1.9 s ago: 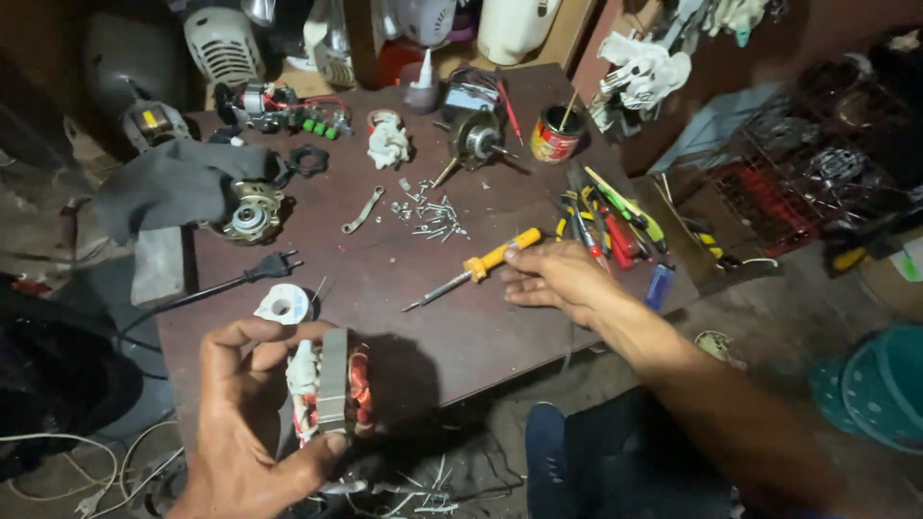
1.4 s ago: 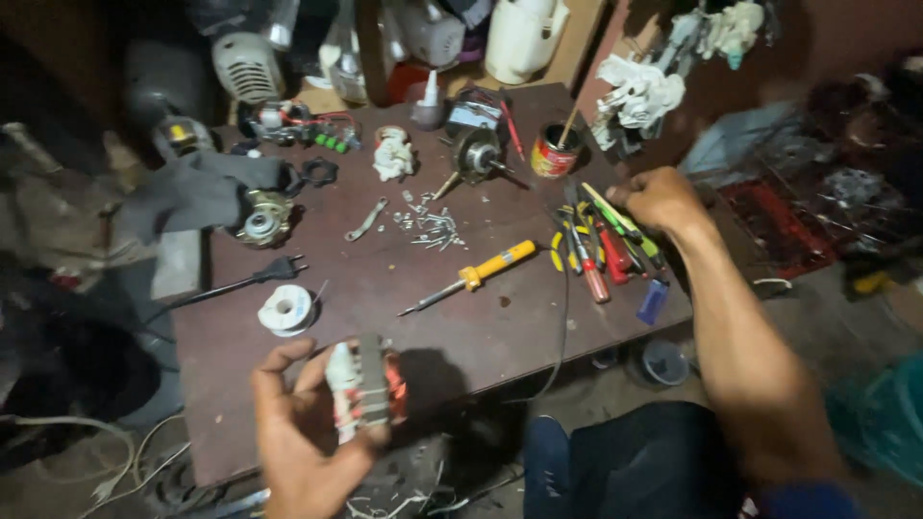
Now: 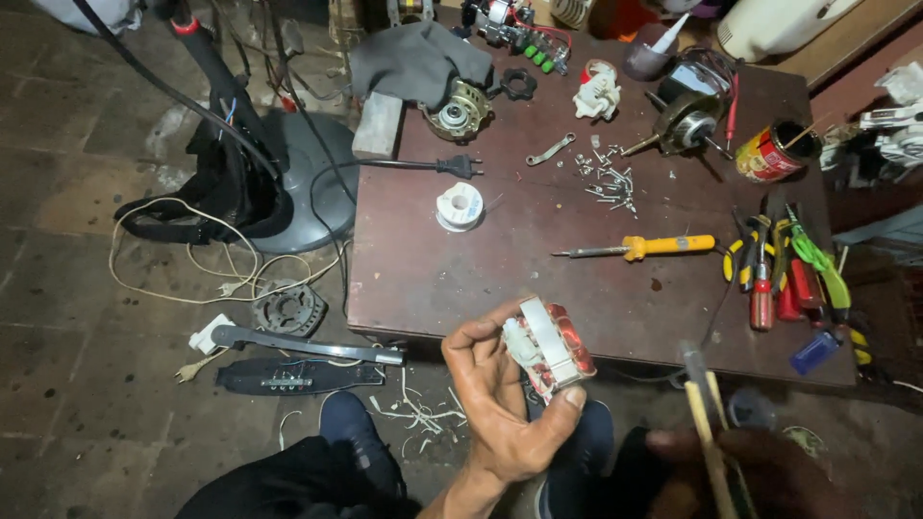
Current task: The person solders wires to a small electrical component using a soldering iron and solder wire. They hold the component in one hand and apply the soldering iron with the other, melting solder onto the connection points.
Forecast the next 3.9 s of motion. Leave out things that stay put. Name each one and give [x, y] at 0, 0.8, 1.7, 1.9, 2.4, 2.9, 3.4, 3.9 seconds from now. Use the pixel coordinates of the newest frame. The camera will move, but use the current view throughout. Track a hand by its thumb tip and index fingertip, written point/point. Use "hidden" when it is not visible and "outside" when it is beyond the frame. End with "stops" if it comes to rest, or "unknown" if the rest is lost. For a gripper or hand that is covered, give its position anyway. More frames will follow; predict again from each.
motor stator with copper windings: [548, 347] [548, 363] [557, 368] [555, 367] [569, 369] [585, 368] stops
pale yellow utility knife: [711, 432] [648, 475] [613, 471] [607, 474] [663, 486] [612, 479] [621, 478] [606, 477]
left hand: [570, 392]/[499, 323] [577, 411]/[492, 351] [587, 418]/[502, 359] [585, 416]/[501, 360] [591, 419]/[515, 351] [615, 420]/[529, 356] stops
right hand: [733, 437]/[653, 439] [674, 511]/[627, 467] [637, 510]/[609, 459] [643, 507]/[610, 460] outside/[717, 507] [646, 517]/[667, 497] [645, 493]/[629, 460] outside/[675, 505]

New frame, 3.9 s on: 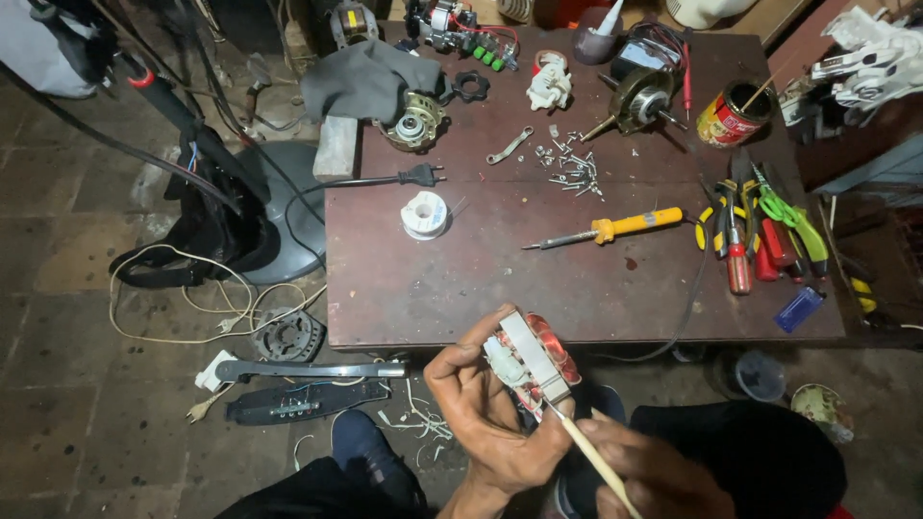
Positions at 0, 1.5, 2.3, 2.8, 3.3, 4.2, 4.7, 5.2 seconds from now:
motor stator with copper windings: [531, 359] [572, 408] [574, 408] [580, 419] [563, 410] [543, 392] [533, 376] [529, 374]
pale yellow utility knife: [598, 461] [797, 445] [740, 451] [732, 450] [780, 414] [698, 326] [698, 292] [693, 285]
left hand: [566, 404]/[480, 355] [588, 466]/[544, 367] [578, 462]/[540, 370] [570, 468]/[541, 371] [567, 460]/[526, 371] [544, 423]/[517, 359] [539, 407]/[509, 343] [533, 412]/[509, 336]
right hand: [612, 510]/[635, 482] [689, 468]/[801, 437] [759, 448]/[706, 462] [788, 494]/[736, 419] [784, 398]/[726, 403] [679, 339]/[701, 308] [695, 319]/[704, 287] [699, 305]/[702, 265]

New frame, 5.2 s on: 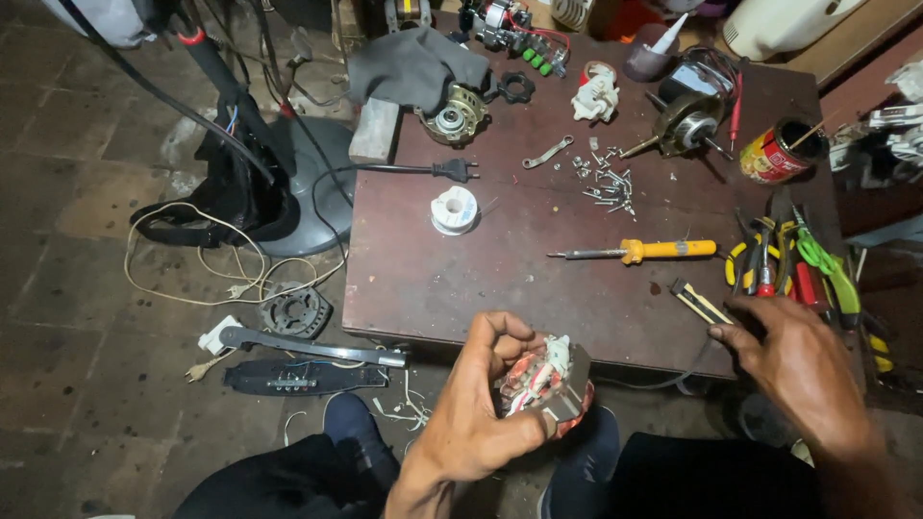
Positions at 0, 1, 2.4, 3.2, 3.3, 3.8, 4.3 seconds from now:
motor stator with copper windings: [547, 383] [518, 349] [491, 311] stops
pale yellow utility knife: [717, 317] [713, 298] stops
left hand: [546, 423]/[529, 342] [537, 368]/[503, 312] [512, 297]/[473, 264] [517, 301]/[484, 266] [521, 303]/[482, 262] [458, 211]/[429, 170] [463, 222]/[452, 170]
right hand: [721, 339]/[729, 298] [527, 415]/[562, 327] [507, 324]/[516, 262] [523, 317]/[529, 260] [549, 313]/[562, 270] [688, 239]/[715, 249] [676, 220]/[671, 264]

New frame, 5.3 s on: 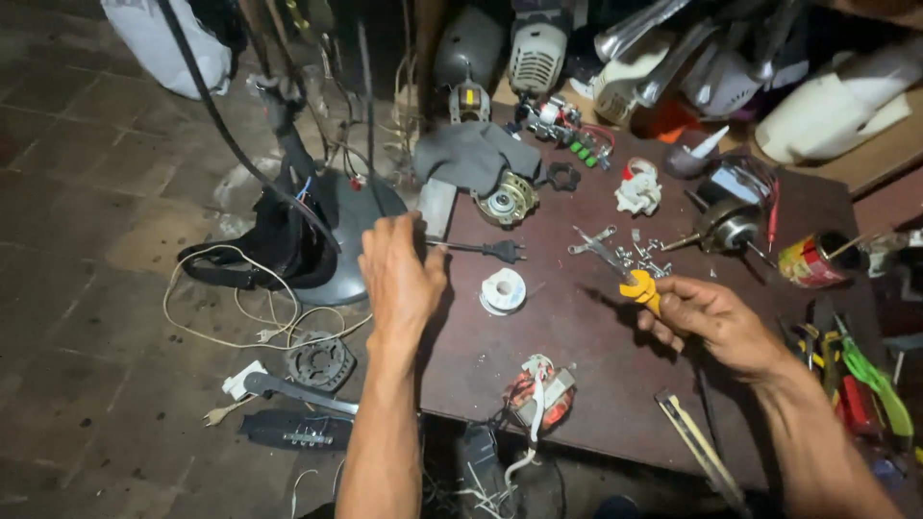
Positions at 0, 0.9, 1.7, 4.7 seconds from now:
yellow-handled soldering iron: [637, 287] [520, 222] [517, 225] [506, 235]
left hand: [442, 250]/[414, 214] [439, 259]/[392, 218] [521, 475]/[532, 492] [914, 332]/[884, 312]
right hand: [663, 303]/[640, 298] [543, 247]/[538, 235] [549, 249]/[533, 234] [531, 265]/[531, 258]

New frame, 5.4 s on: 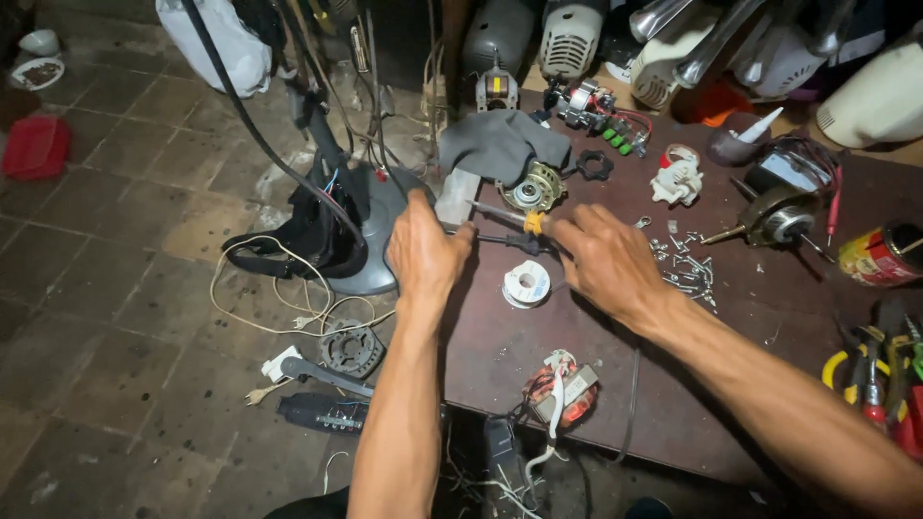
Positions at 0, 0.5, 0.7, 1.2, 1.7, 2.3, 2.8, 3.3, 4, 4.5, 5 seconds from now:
yellow-handled soldering iron: [534, 222] [544, 230] [550, 219] [707, 277] [725, 320] [640, 261] [547, 236] [542, 236] [530, 240] [545, 229] [747, 292]
white spool of solder wire: [526, 284] [526, 284] [526, 284] [531, 281] [532, 280] [444, 260] [430, 221] [435, 222] [436, 225] [434, 228] [481, 223]
left hand: [466, 231]/[429, 205] [476, 236]/[427, 199] [469, 234]/[423, 198] [543, 319]/[532, 259] [555, 307]/[540, 254] [469, 275]/[450, 238] [433, 216]/[425, 207] [439, 221]/[427, 210] [445, 223]/[430, 209] [446, 227]/[429, 211] [500, 260]/[502, 190]
right hand: [559, 251]/[565, 247] [573, 263]/[570, 254] [567, 246]/[567, 238] [736, 308]/[715, 289] [758, 348]/[730, 329] [655, 278]/[653, 262] [564, 258]/[573, 255] [562, 261]/[564, 257] [555, 274]/[543, 252] [566, 255]/[565, 243] [761, 313]/[767, 292]

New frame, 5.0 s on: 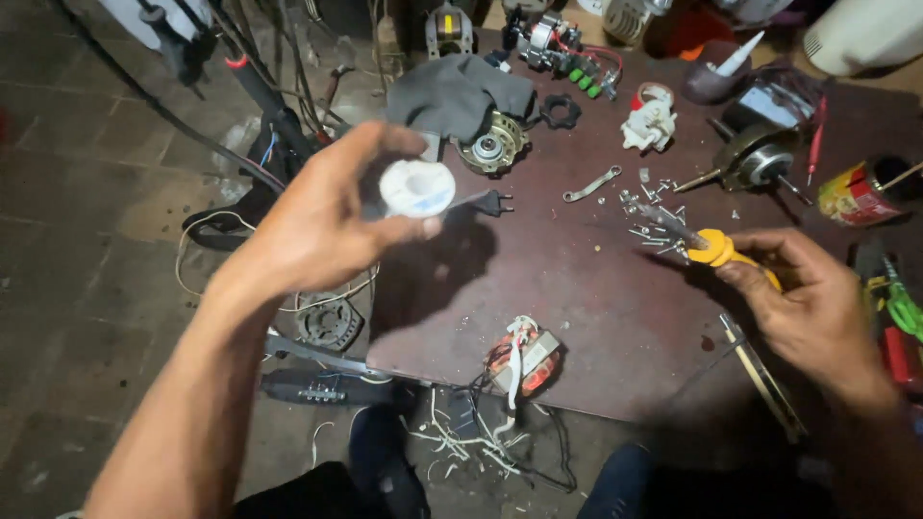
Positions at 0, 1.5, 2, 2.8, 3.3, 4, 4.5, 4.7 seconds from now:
yellow-handled soldering iron: [710, 248] [673, 252] [684, 205] [682, 234] [692, 254] [651, 280] [638, 275] [635, 275]
white spool of solder wire: [417, 190] [486, 246] [508, 246] [522, 246] [476, 236] [505, 233] [515, 233] [517, 235]
left hand: [426, 233]/[425, 152] [480, 266]/[487, 209] [534, 264]/[521, 212] [532, 272]/[512, 223] [479, 268]/[480, 209] [501, 248]/[512, 223] [510, 246]/[518, 212] [513, 249]/[521, 214]
right hand: [723, 269]/[730, 247] [688, 249]/[699, 257] [660, 240]/[667, 210] [618, 272]/[630, 262] [701, 263]/[717, 249] [688, 277]/[663, 267] [659, 269]/[653, 266] [666, 265]/[646, 268]

